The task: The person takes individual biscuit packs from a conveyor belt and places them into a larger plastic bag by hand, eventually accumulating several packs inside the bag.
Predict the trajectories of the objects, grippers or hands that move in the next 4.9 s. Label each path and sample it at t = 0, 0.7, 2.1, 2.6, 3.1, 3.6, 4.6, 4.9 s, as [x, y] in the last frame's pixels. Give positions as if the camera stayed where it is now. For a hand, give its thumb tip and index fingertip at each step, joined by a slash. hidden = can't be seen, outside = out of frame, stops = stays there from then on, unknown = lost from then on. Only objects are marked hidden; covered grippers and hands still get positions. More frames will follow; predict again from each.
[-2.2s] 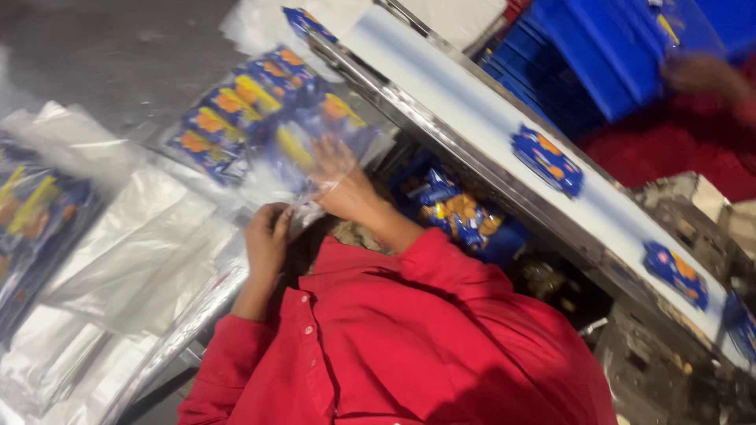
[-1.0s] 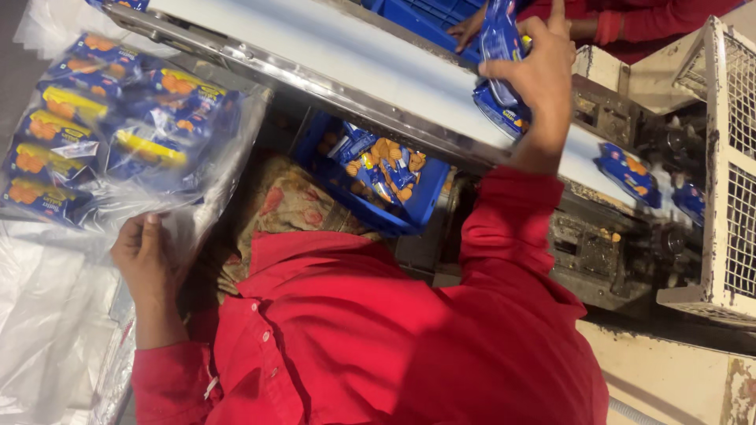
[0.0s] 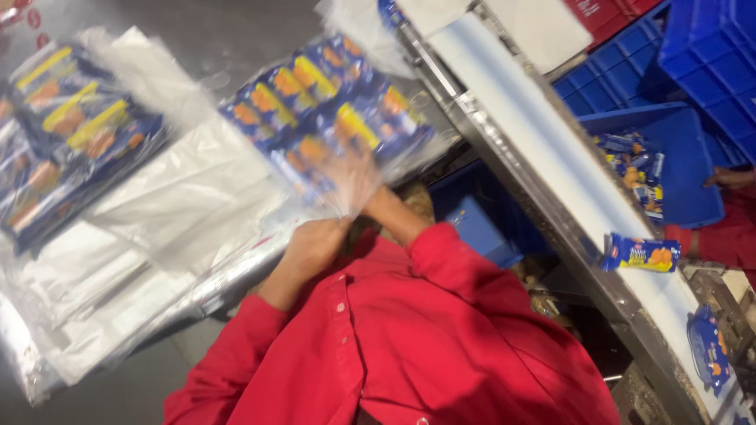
clear plastic bag: [328, 124] outside hidden hidden hidden hidden hidden hidden
clear plastic bag: hidden [212, 183] [203, 185] [217, 174] [207, 183] [329, 155] [353, 134] [354, 129]
blue biscuit packs: [641, 253] [641, 253] [593, 186] [272, 213] [201, 135] [337, 100] [404, 80] [404, 80]
blue biscuit packs: hidden hidden hidden hidden hidden hidden [566, 164] [551, 143]
left hand: [343, 232]/[351, 217] [230, 245]/[224, 230] [178, 211]/[182, 214] [198, 198]/[204, 199] [249, 210]/[247, 207] [320, 233]/[321, 231] [319, 209]/[309, 194] [297, 181]/[297, 182]
right hand: [317, 203]/[306, 154] [484, 128]/[487, 97] [549, 227]/[575, 184] [258, 245]/[245, 204] [198, 189]/[171, 157] [340, 131]/[355, 99] [595, 141]/[660, 112] [526, 162]/[555, 129]

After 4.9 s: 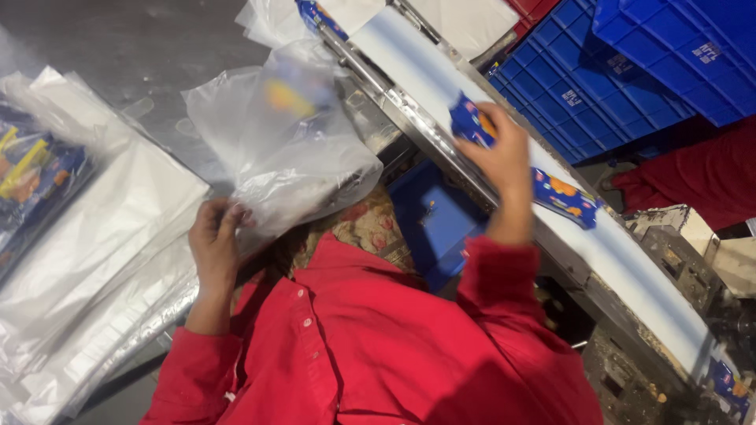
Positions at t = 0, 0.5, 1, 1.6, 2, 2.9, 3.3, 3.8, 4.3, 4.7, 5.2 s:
clear plastic bag: [283, 142] [276, 146] [307, 153] [312, 148] [287, 131] [250, 145] [239, 141] [252, 144] [233, 138] [223, 145] [243, 137]
blue biscuit packs: [472, 122] [440, 136] [289, 132] [195, 113] stops
blue biscuit packs: hidden [677, 345] [677, 345] [677, 345] [504, 178] [207, 165] [172, 155] [165, 163] stops
blue biscuit packs: hidden hidden hidden hidden hidden [501, 155] [501, 155] [501, 155] [504, 125] [269, 137] [290, 120]
left hand: [235, 207]/[236, 207] [226, 177]/[239, 183] [301, 222]/[301, 219] [297, 203]/[292, 181] [267, 193]/[261, 166] [259, 211]/[255, 195] [271, 231]/[265, 231] [245, 220]/[239, 221] [216, 210]/[218, 215] [240, 209]/[234, 206] [250, 216]/[245, 215]
right hand: [455, 143]/[474, 107] [435, 174]/[436, 130] [273, 172]/[278, 121] [324, 191]/[324, 154] [491, 205]/[514, 166] [252, 207]/[234, 167] [214, 190]/[208, 130] [427, 119]/[451, 95] [485, 167]/[507, 133] [292, 200]/[273, 164] [436, 141]/[452, 114]

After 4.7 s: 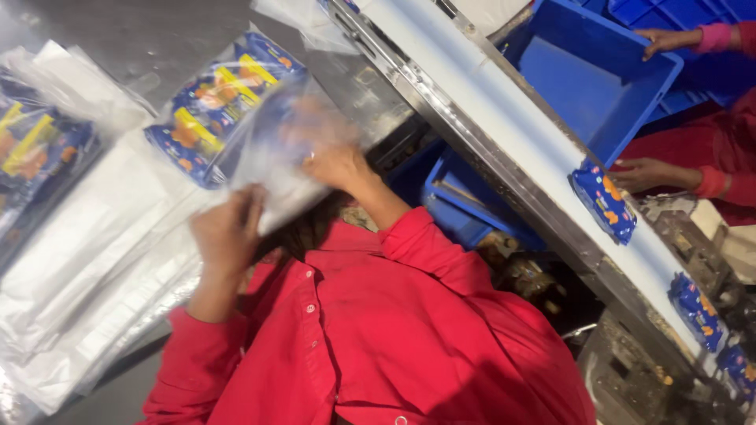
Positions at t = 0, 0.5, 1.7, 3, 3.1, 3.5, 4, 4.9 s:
clear plastic bag: [248, 130] [265, 122] [253, 115] [242, 128] [248, 134] [260, 139] outside hidden
clear plastic bag: hidden hidden hidden hidden hidden hidden [129, 210] [116, 202]
blue biscuit packs: [295, 124] [313, 108] [313, 108] [313, 108] [313, 108] [313, 108] hidden hidden
blue biscuit packs: [604, 202] [604, 202] [280, 142] [260, 145] [260, 145] [260, 145] hidden hidden
blue biscuit packs: hidden hidden hidden [244, 178] [258, 180] [266, 191] hidden hidden
blue biscuit packs: hidden hidden hidden [611, 234] [611, 234] [611, 234] [611, 234] [452, 76]
left hand: [261, 195]/[256, 192] [268, 203]/[263, 201] [276, 204]/[276, 198] [254, 209]/[252, 208] [290, 232]/[287, 228] [320, 250]/[324, 235] [146, 271]/[144, 262] [37, 239]/[45, 234]
right hand: [311, 189]/[295, 151] [462, 138]/[481, 111] [307, 185]/[302, 150] [268, 209]/[265, 191] [264, 196]/[248, 173] [294, 215]/[269, 183] [243, 108]/[232, 66] [435, 116]/[451, 74]

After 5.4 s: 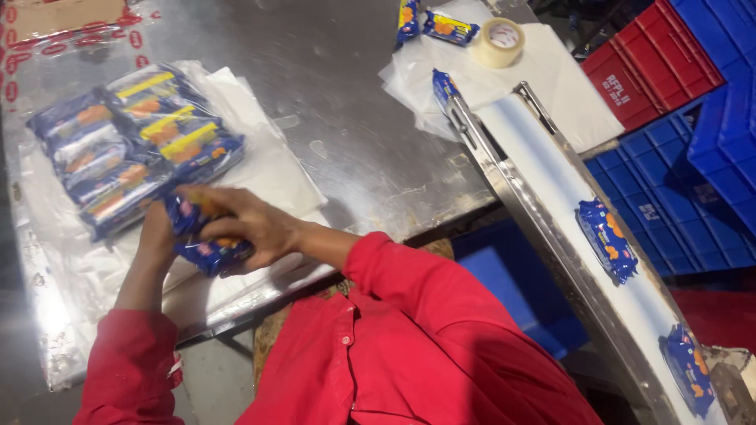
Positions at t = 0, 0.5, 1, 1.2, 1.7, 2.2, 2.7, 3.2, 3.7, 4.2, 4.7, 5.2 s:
clear plastic bag: [242, 195] [271, 197] [369, 186] [356, 166] [353, 176] [360, 163] [362, 176] [358, 177] [350, 169] [329, 177] [325, 172] [366, 183]
blue biscuit packs: [203, 230] [245, 147] [381, 138] [370, 131] stops
blue biscuit packs: [688, 368] [688, 368] [688, 368] [688, 368] [547, 198] [341, 170] [356, 126] stops
blue biscuit packs: hidden hidden hidden hidden [669, 364] [669, 364] [549, 187] [583, 240] [325, 173] [289, 185] [270, 171] [321, 169]
left hand: [201, 209]/[196, 200] [314, 253]/[316, 247] [345, 229]/[350, 231] [328, 200]/[324, 199] [325, 209]/[322, 209] [372, 231]/[368, 230] [330, 223]/[338, 196] [314, 198]/[320, 206] [365, 222]/[363, 217] [357, 254]/[361, 245] [348, 251]/[351, 241] [372, 256]/[375, 244]
right hand: [231, 270]/[206, 232] [257, 175]/[256, 143] [364, 175]/[369, 144] [397, 210]/[392, 188] [528, 212]/[562, 187] [347, 204]/[343, 172] [530, 200]/[571, 167] [564, 262]/[591, 236] [330, 200]/[329, 162] [319, 213]/[296, 181] [289, 191]/[268, 164] [338, 202]/[314, 174]

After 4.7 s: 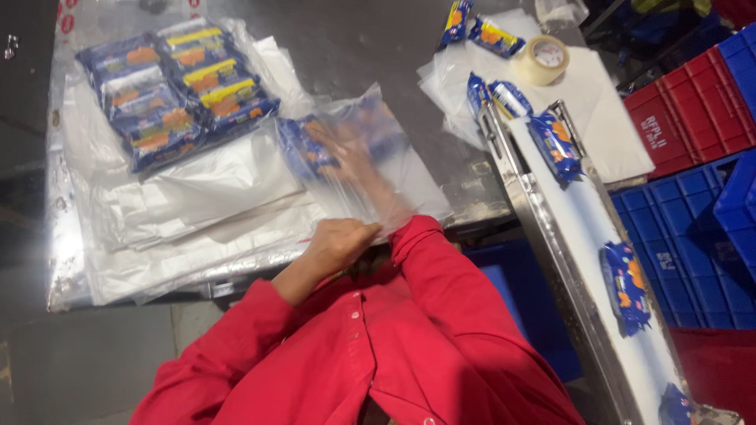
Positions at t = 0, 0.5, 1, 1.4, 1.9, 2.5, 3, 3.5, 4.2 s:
clear plastic bag: [360, 159] [397, 177] [400, 175] [384, 155] [389, 159] [385, 158] [396, 138] [398, 151] [395, 133]
blue biscuit packs: [310, 148] [357, 155] [360, 147] [344, 133] stops
blue biscuit packs: hidden [634, 330] [634, 330] [634, 330] [605, 228] [439, 172] [448, 161] stops
blue biscuit packs: hidden hidden hidden hidden [681, 370] [681, 370] [616, 241] [430, 197] [405, 171]
blue biscuit packs: hidden hidden hidden hidden hidden hidden hidden [681, 367] [644, 301]
left hand: [371, 238]/[376, 229] [392, 247]/[397, 237] [388, 246]/[395, 238] [364, 223]/[360, 216] [363, 207]/[365, 211] [383, 222]/[379, 219] [371, 210]/[373, 212] [401, 224]/[400, 216] [372, 208]/[369, 211]
right hand: [321, 172]/[307, 142] [365, 191]/[347, 160] [356, 165]/[364, 124] [519, 149]/[549, 132] [563, 234]/[591, 210] [411, 217]/[417, 191] [586, 255]/[629, 234] [409, 232]/[413, 196] [607, 312]/[655, 303]

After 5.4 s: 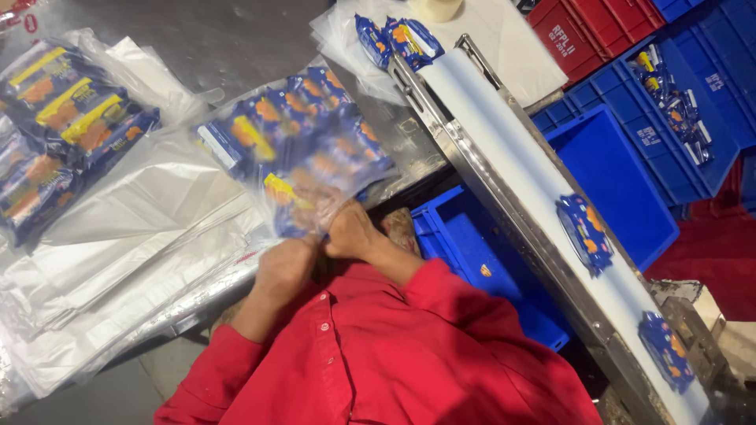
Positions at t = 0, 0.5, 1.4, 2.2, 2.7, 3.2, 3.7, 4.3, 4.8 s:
clear plastic bag: [301, 148] [304, 145] [323, 150] outside hidden hidden hidden hidden hidden
clear plastic bag: hidden hidden hidden [213, 170] [212, 197] [226, 205] [223, 213] [299, 165] [292, 153]
blue biscuit packs: [289, 203] [296, 205] [301, 190] hidden hidden hidden hidden hidden hidden
blue biscuit packs: hidden hidden [625, 299] [625, 299] [541, 191] [264, 265] [188, 216] [309, 116] [286, 96]
blue biscuit packs: hidden hidden hidden hidden hidden [710, 357] [710, 357] [710, 357] [533, 185]
left hand: [314, 246]/[314, 237] [316, 238]/[317, 224] [348, 253]/[347, 241] [209, 226]/[211, 227] [210, 205]/[200, 212] [202, 218]/[197, 219] [242, 243]/[239, 234] [280, 211]/[277, 216] [247, 193]/[248, 195]
right hand: [316, 239]/[292, 217] [304, 221]/[295, 200] [329, 217]/[314, 187] [524, 132]/[562, 106] [493, 220]/[513, 189] [283, 305]/[222, 275] [223, 240]/[200, 199] [318, 157]/[323, 120] [509, 205]/[545, 176]

